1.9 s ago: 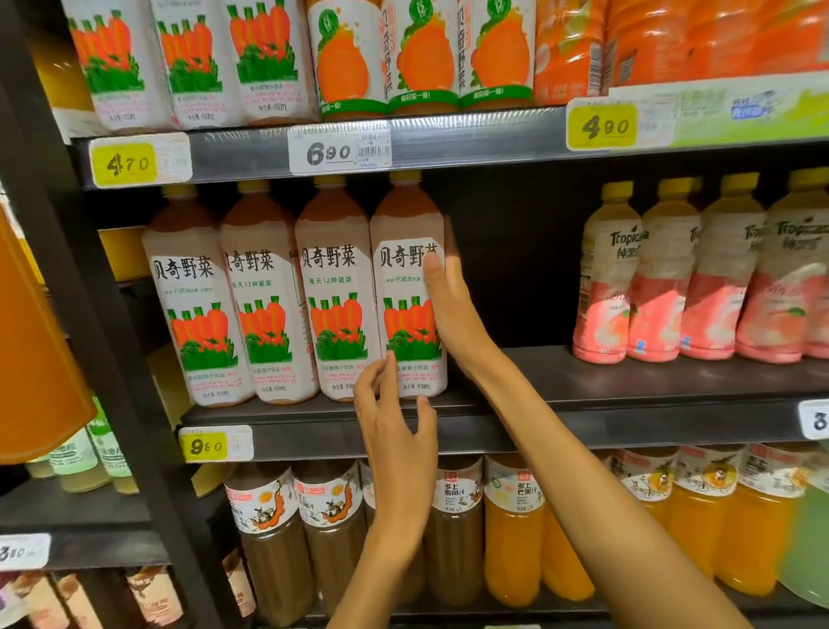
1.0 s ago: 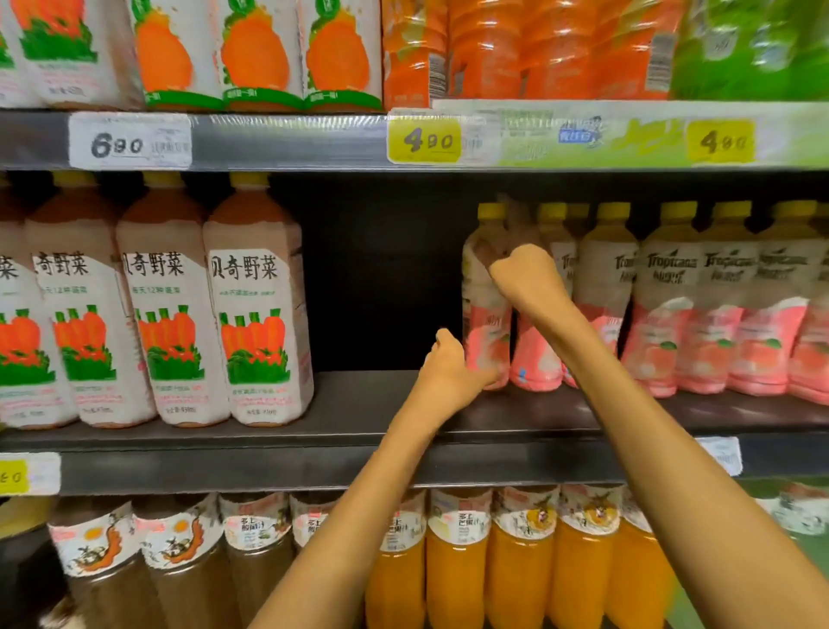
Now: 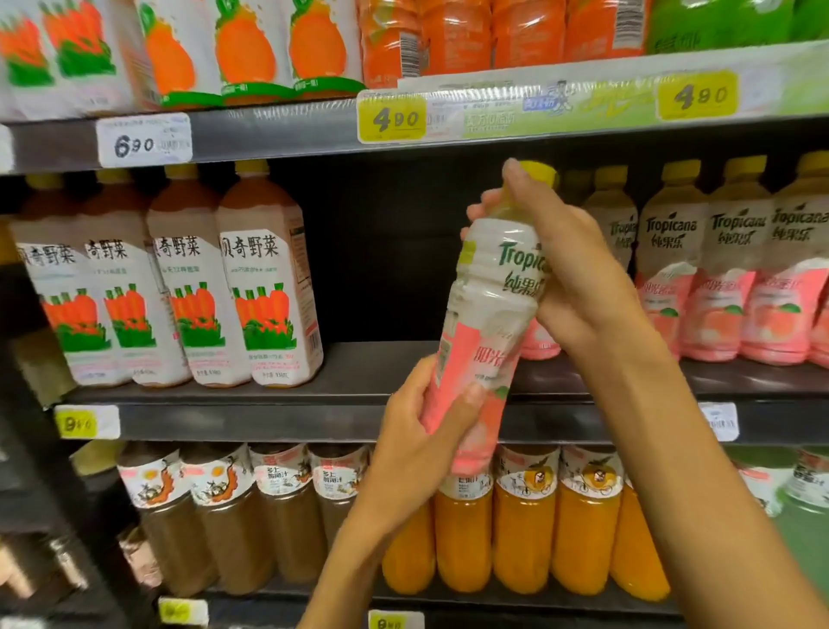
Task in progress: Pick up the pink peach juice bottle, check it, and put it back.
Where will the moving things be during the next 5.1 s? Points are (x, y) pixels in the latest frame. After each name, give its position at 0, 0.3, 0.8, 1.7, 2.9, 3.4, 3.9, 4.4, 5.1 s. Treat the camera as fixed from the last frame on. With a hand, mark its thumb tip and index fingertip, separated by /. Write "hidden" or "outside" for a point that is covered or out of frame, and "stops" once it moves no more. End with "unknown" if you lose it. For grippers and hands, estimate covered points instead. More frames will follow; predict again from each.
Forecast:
pink Tropicana peach juice bottle: (488, 322) (496, 446) (537, 574) (554, 597) (568, 608) (548, 591) (542, 584) (536, 572) (534, 575)
left hand: (486, 385)/(481, 358) (464, 500)/(519, 483) (505, 541)/outside (510, 585)/(570, 621) (533, 586)/outside (513, 575)/outside (498, 571)/(549, 607) (491, 550)/(542, 580) (486, 545)/(536, 566)
right hand: (498, 174)/(480, 204) (502, 282)/(461, 296) (577, 389)/(513, 377) (590, 447)/(558, 442) (607, 438)/(569, 463) (582, 441)/(527, 442) (567, 444)/(531, 457) (554, 444)/(526, 447) (554, 453)/(524, 436)

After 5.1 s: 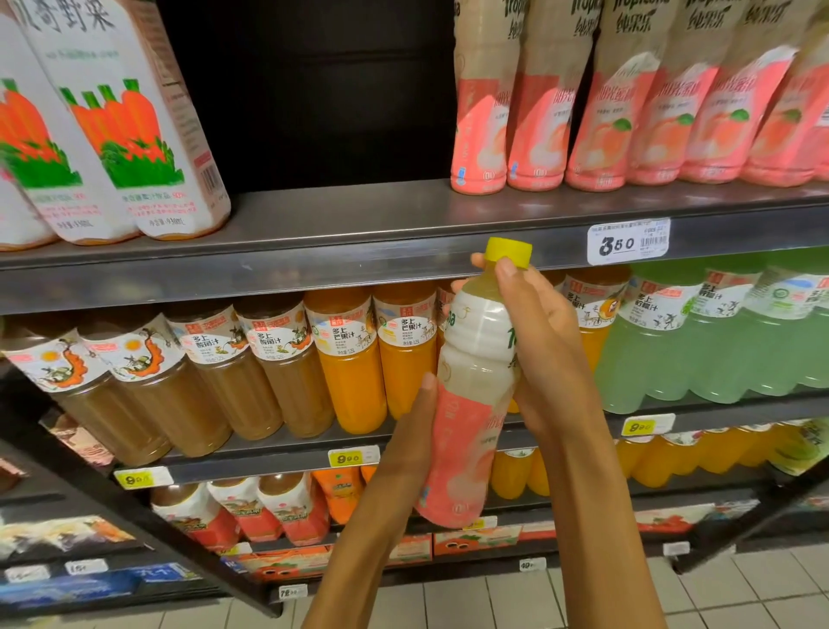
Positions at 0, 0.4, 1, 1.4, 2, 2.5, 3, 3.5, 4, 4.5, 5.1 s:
pink Tropicana peach juice bottle: (473, 385) (475, 403) (493, 389) (468, 378) (470, 401) (475, 379) (467, 381) (473, 383) (479, 381) (477, 373) (493, 393)
left hand: (428, 369)/(475, 384) (447, 390)/(507, 437) (454, 390)/(523, 427) (426, 368)/(454, 386) (438, 388)/(481, 418) (434, 385)/(480, 384) (466, 377)/(485, 394) (443, 372)/(502, 400) (440, 379)/(482, 376) (453, 381)/(491, 384) (486, 408)/(512, 405)
right hand: (496, 266)/(464, 257) (491, 267)/(451, 268) (531, 250)/(481, 240) (490, 265)/(443, 229) (497, 293)/(428, 263) (454, 280)/(465, 255) (495, 275)/(466, 265) (509, 260)/(477, 255) (506, 263)/(477, 257) (511, 260)/(483, 252) (513, 274)/(489, 258)

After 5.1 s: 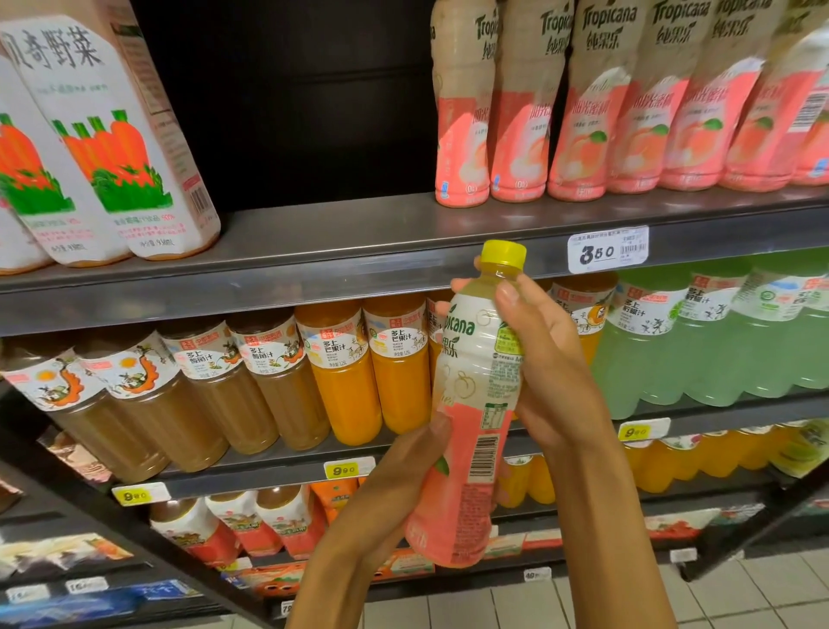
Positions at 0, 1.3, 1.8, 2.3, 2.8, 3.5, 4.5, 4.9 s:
pink Tropicana peach juice bottle: (473, 403) (469, 398) (480, 406) (454, 404) (464, 398) (460, 398) (458, 356) (455, 374)
left hand: (464, 419)/(495, 414) (436, 430)/(470, 417) (470, 452)/(489, 423) (458, 448)/(464, 423) (479, 444)/(495, 425) (412, 444)/(496, 395) (489, 433)/(455, 380) (466, 427)/(428, 355)
right hand: (488, 286)/(465, 271) (513, 274)/(477, 274) (507, 287)/(492, 270) (461, 277)/(436, 267) (456, 266)/(421, 253) (469, 270)/(422, 305) (424, 319)/(436, 261) (460, 360)/(456, 303)

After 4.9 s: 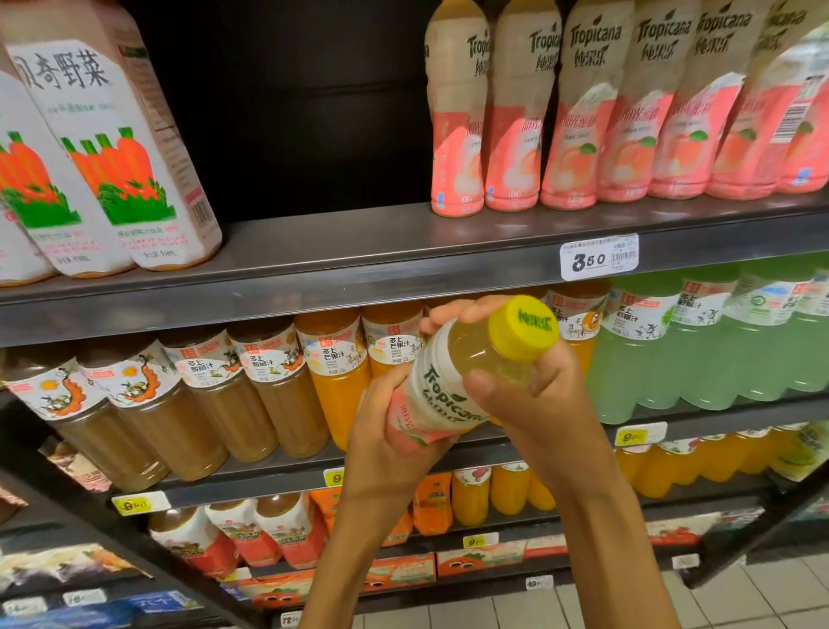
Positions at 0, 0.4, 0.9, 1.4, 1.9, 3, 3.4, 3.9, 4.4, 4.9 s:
pink Tropicana peach juice bottle: (451, 379) (475, 386) (462, 378) (462, 387) (471, 405) (459, 372) (466, 364) (447, 338) (411, 127) (389, 110)
left hand: (463, 431)/(424, 361) (482, 461)/(458, 395) (424, 396)/(462, 404) (434, 396)/(461, 416) (427, 403)/(480, 411) (424, 379)/(469, 397) (424, 382)/(475, 393) (423, 346)/(465, 355) (404, 187)/(425, 197) (393, 144)/(408, 158)
right hand: (454, 365)/(450, 310) (512, 317)/(485, 262) (510, 275)/(471, 260) (488, 282)/(466, 284) (492, 282)/(461, 277) (489, 233)/(439, 254) (479, 233)/(442, 246) (412, 238)/(411, 218) (382, 17)/(392, 8) (354, 24)/(374, 23)

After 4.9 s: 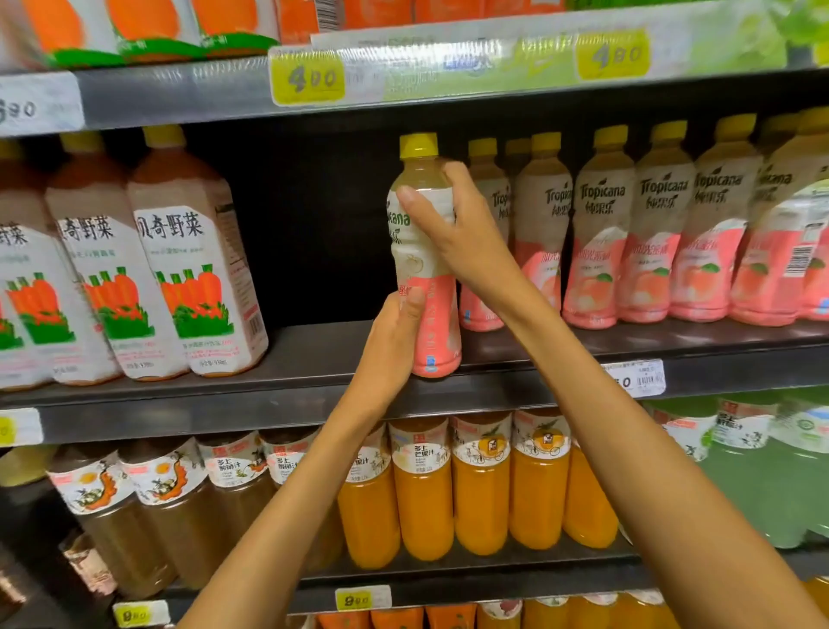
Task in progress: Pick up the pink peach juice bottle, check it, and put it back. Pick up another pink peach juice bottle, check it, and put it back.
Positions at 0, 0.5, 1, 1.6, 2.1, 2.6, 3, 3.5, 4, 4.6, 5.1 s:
pink Tropicana peach juice bottle: (487, 233) (487, 233) (487, 233) (484, 240) (481, 241) (485, 250) (494, 254) (492, 327) (502, 428) (573, 434) (604, 465)
left hand: (427, 286)/(439, 286) (426, 281)/(425, 283) (426, 277)/(417, 288) (426, 279)/(416, 291) (426, 277)/(420, 284) (427, 283)/(430, 279) (430, 288)/(411, 264) (517, 399)/(492, 338) (482, 474)/(511, 469) (550, 445)/(600, 453) (595, 472)/(690, 520)
right hand: (399, 194)/(415, 192) (413, 210)/(437, 227) (418, 207)/(441, 229) (485, 205)/(496, 225) (465, 212)/(497, 214) (456, 207)/(497, 215) (473, 190)/(492, 200) (504, 228)/(473, 224) (498, 309)/(475, 318) (575, 305)/(539, 321) (602, 330)/(565, 353)

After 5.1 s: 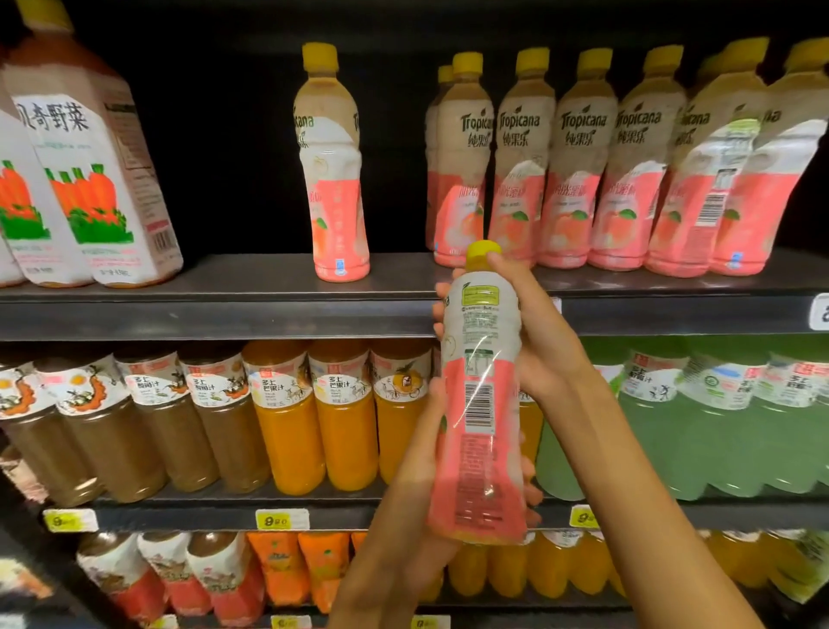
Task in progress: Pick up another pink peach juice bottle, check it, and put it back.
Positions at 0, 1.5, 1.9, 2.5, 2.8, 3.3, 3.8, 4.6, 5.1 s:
pink Tropicana peach juice bottle: (481, 392) (499, 397) (499, 399) (487, 402) (491, 387) (498, 376) (485, 391) (492, 370) (500, 362)
left hand: (450, 386)/(535, 437) (464, 397)/(555, 454) (487, 406)/(532, 406) (492, 414)/(515, 402) (502, 424)/(534, 420) (525, 455)/(501, 404) (501, 454)/(471, 403) (496, 415)/(497, 398) (498, 431)/(502, 409)
right hand: (480, 253)/(447, 277) (497, 257)/(464, 277) (513, 263)/(483, 289) (480, 274)/(431, 317) (490, 262)/(462, 274) (478, 300)/(475, 279) (481, 415)/(469, 320) (496, 262)/(466, 253) (505, 219)/(461, 251)

